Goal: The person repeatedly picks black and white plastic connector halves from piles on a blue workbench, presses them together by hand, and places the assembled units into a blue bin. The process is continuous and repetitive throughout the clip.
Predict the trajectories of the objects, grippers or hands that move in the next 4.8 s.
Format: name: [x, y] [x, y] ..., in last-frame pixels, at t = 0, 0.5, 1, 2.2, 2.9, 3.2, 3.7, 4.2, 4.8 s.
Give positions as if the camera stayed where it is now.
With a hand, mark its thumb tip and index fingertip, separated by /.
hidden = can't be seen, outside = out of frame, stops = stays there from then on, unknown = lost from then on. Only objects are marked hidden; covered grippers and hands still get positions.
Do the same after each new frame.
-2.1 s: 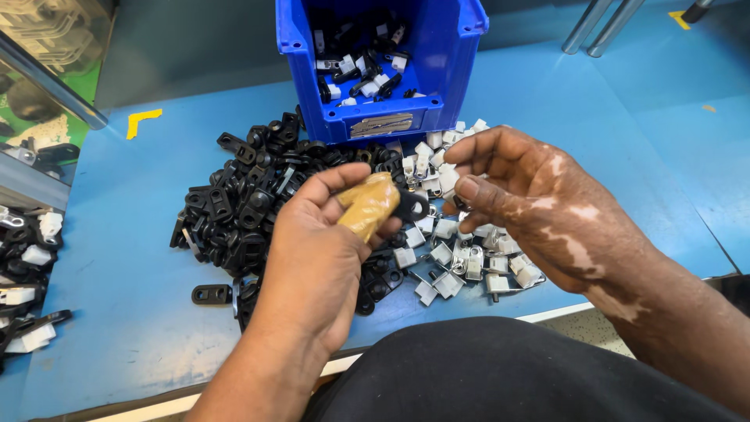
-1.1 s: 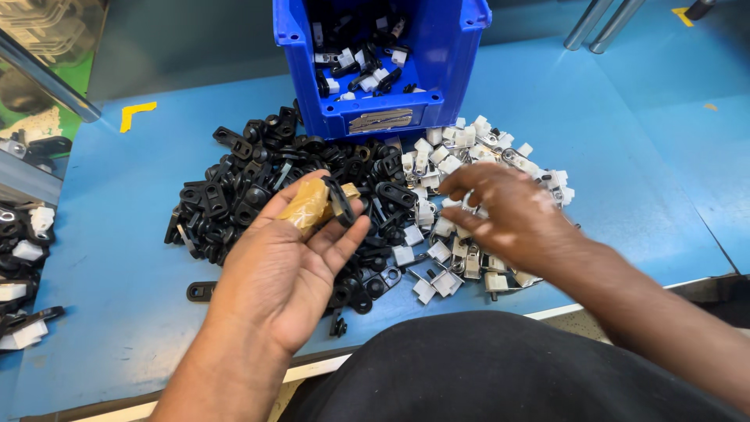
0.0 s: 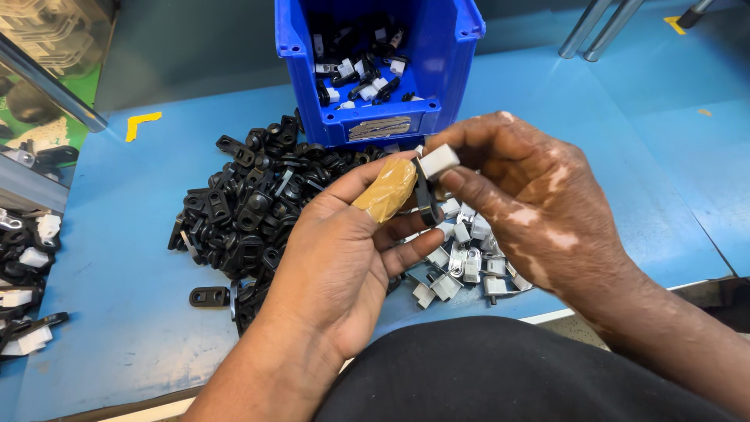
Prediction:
black oval plastic connector half: [424, 195] [425, 179] [410, 134] hidden hidden [486, 117] [452, 238] [434, 50] hidden
white connector with metal tab: [438, 162] [442, 156] [433, 117] [486, 98] [459, 150] [475, 157] [470, 238] [456, 47] hidden
left hand: [396, 188]/[417, 160] [396, 166]/[414, 153] [388, 146]/[386, 113] [406, 107]/[378, 65] [446, 113]/[440, 54] [455, 117]/[451, 69] [399, 216]/[391, 180] [416, 210]/[419, 177] [386, 199]/[403, 177]
right hand: [444, 184]/[440, 155] [452, 170]/[443, 134] [435, 144]/[456, 83] [441, 122]/[457, 100] [433, 191]/[488, 107] [434, 191]/[509, 115] [472, 256]/[469, 222] [452, 97]/[458, 32] [434, 178]/[458, 181]

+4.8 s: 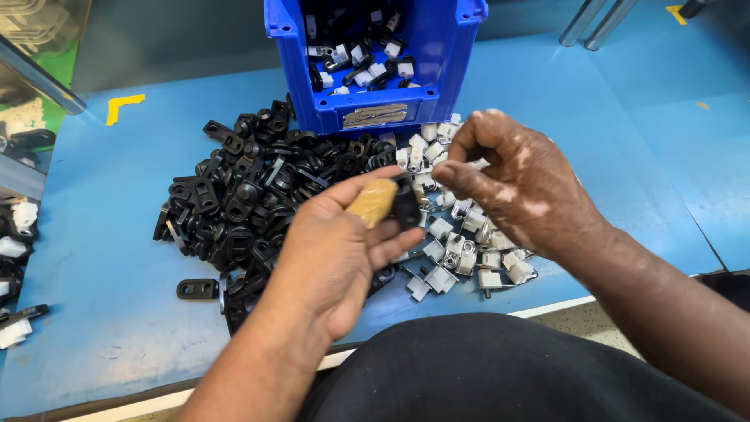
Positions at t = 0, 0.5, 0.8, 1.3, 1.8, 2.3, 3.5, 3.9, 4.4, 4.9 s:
black oval plastic connector half: [405, 204] [414, 154] [451, 171] [425, 148] [440, 155] hidden [467, 114] [420, 42] hidden hidden
white connector with metal tab: [475, 168] [451, 139] [445, 122] [449, 114] [486, 99] [516, 94] [476, 134] [441, 45] hidden hidden
black oval plastic connector half: hidden hidden hidden hidden hidden hidden hidden hidden [379, 202] [387, 221]
left hand: [384, 196]/[401, 173] [381, 158]/[409, 159] [407, 167]/[409, 132] [405, 142]/[408, 91] [427, 122]/[419, 102] [414, 106]/[413, 87] [429, 137]/[433, 74] [374, 229]/[360, 212] [355, 222]/[367, 188] [366, 186]/[385, 179]
right hand: [434, 175]/[459, 177] [445, 160]/[441, 115] [455, 147]/[442, 112] [430, 141]/[454, 75] [471, 127]/[508, 72] [449, 102]/[468, 94] [443, 180]/[509, 91] [471, 75]/[481, 17] [425, 221]/[424, 197] [403, 201]/[399, 176]

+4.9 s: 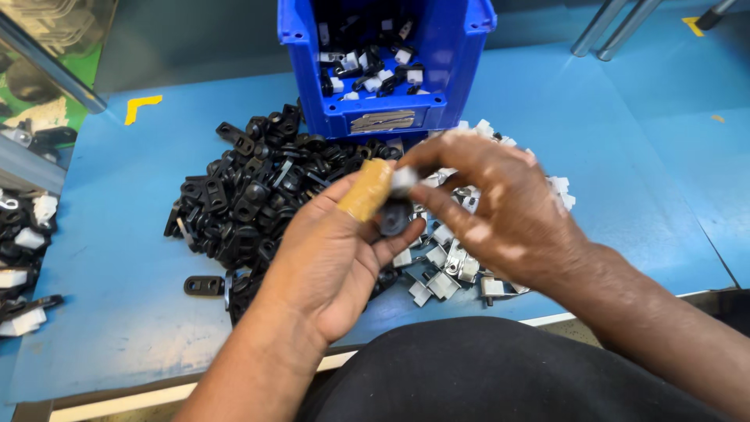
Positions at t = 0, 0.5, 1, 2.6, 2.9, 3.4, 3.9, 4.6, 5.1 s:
black oval plastic connector half: [395, 216] [407, 216] [490, 191] [445, 150] [415, 136] [423, 135] [465, 165] [410, 175] [442, 163]
white connector with metal tab: [403, 181] [426, 190] [514, 167] [454, 119] [421, 107] [433, 102] [501, 113] [442, 148] [438, 123]
handful of white connectors: hidden hidden hidden hidden hidden [663, 135] [681, 180] stops
left hand: [376, 180]/[395, 175] [402, 178]/[417, 178] [494, 144]/[507, 154] [431, 100]/[441, 112] [396, 90]/[412, 99] [408, 87]/[423, 96] [444, 135]/[465, 123] [379, 154]/[408, 155] [409, 154]/[410, 116]
right hand: [411, 196]/[409, 172] [607, 377]/[599, 379] [622, 395]/[608, 386] outside outside outside [498, 136]/[492, 105] [449, 168]/[449, 131] [445, 148]/[434, 114]

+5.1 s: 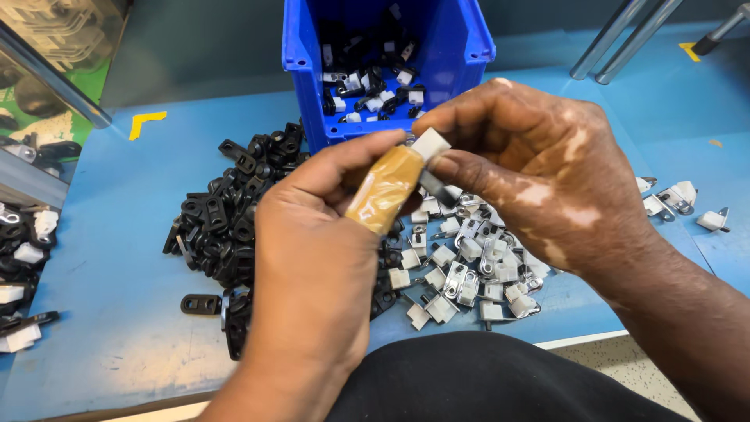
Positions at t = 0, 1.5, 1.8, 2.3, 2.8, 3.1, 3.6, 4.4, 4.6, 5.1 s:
black oval plastic connector half: [434, 184] hidden hidden [372, 407] [368, 311] [404, 251] [404, 230] [408, 183] [411, 171] [422, 137]
white connector with metal tab: [430, 145] [409, 166] [371, 146] [387, 363] [405, 317] [397, 220] [418, 202] [457, 159] [482, 146] [447, 170]
left hand: [401, 175]/[403, 139] [336, 150]/[336, 129] [322, 147]/[318, 116] [428, 191]/[440, 162] [344, 183]/[385, 202] [305, 135]/[353, 140] [376, 195]/[403, 181] [387, 157]/[378, 131] [396, 133]/[384, 98] [393, 127]/[401, 96]
right hand: [437, 170]/[426, 137] [350, 185]/[374, 159] [336, 177]/[357, 133] [447, 261]/[464, 216] [429, 324]/[407, 256] [418, 271]/[434, 229] [431, 238]/[441, 174] [425, 175]/[431, 141] [428, 156]/[432, 130] [432, 218]/[467, 156]

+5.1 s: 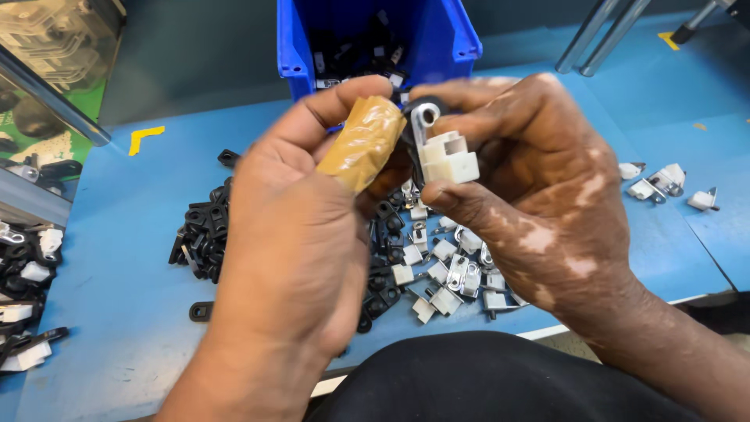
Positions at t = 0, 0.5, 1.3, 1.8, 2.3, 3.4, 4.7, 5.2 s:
black oval plastic connector half: [422, 127] [475, 130] hidden hidden hidden hidden hidden hidden
white connector with metal tab: [446, 156] [478, 176] hidden hidden hidden hidden hidden hidden
black oval plastic connector half: hidden hidden hidden [367, 230] [401, 208] [429, 186] [449, 161] [441, 132]
white connector with metal tab: hidden hidden hidden hidden [408, 183] [437, 156] [484, 111] [499, 124]
left hand: [393, 118]/[399, 90] [433, 178]/[427, 142] [393, 223]/[385, 212] [352, 233]/[368, 203] [383, 193]/[400, 182] [399, 169]/[415, 156] [421, 161]/[415, 131] [421, 116]/[414, 95]
right hand: [436, 201]/[465, 142] [439, 224]/[484, 152] [425, 250]/[413, 240] [424, 241]/[411, 229] [414, 200]/[402, 174] [442, 170]/[436, 135] [447, 141]/[494, 86] [469, 141]/[475, 125]

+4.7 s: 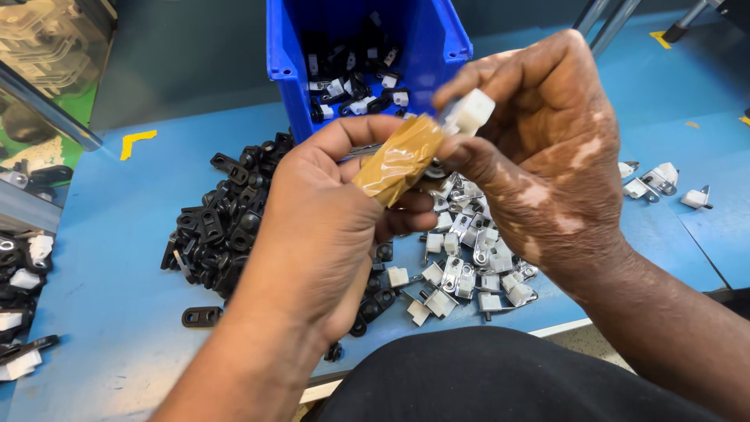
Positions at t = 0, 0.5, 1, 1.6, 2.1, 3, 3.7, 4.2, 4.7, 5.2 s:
black oval plastic connector half: [436, 164] [427, 135] [394, 152] [449, 141] [432, 178] [440, 131] hidden hidden hidden hidden
white connector with metal tab: [471, 114] [486, 126] [417, 151] [431, 164] [447, 187] [429, 139] hidden hidden hidden hidden
black oval plastic connector half: hidden hidden hidden hidden hidden hidden [396, 204] [405, 198] [399, 161] [433, 138]
white connector with metal tab: hidden hidden hidden hidden hidden hidden [424, 176] [427, 171] [438, 150] [443, 104]
left hand: [408, 164]/[401, 133] [406, 119]/[399, 97] [383, 136]/[370, 85] [404, 139]/[399, 98] [376, 195]/[386, 187] [353, 230]/[354, 208] [374, 174]/[391, 186] [369, 178]/[398, 183] [376, 160]/[406, 161] [423, 138]/[422, 62]
right hand: [432, 146]/[480, 88] [455, 145]/[462, 127] [395, 163]/[423, 113] [403, 207]/[474, 107] [432, 228]/[436, 145] [444, 199]/[452, 130] [422, 179]/[437, 155] [427, 195]/[438, 153] [434, 175]/[442, 141] [450, 136]/[451, 102]

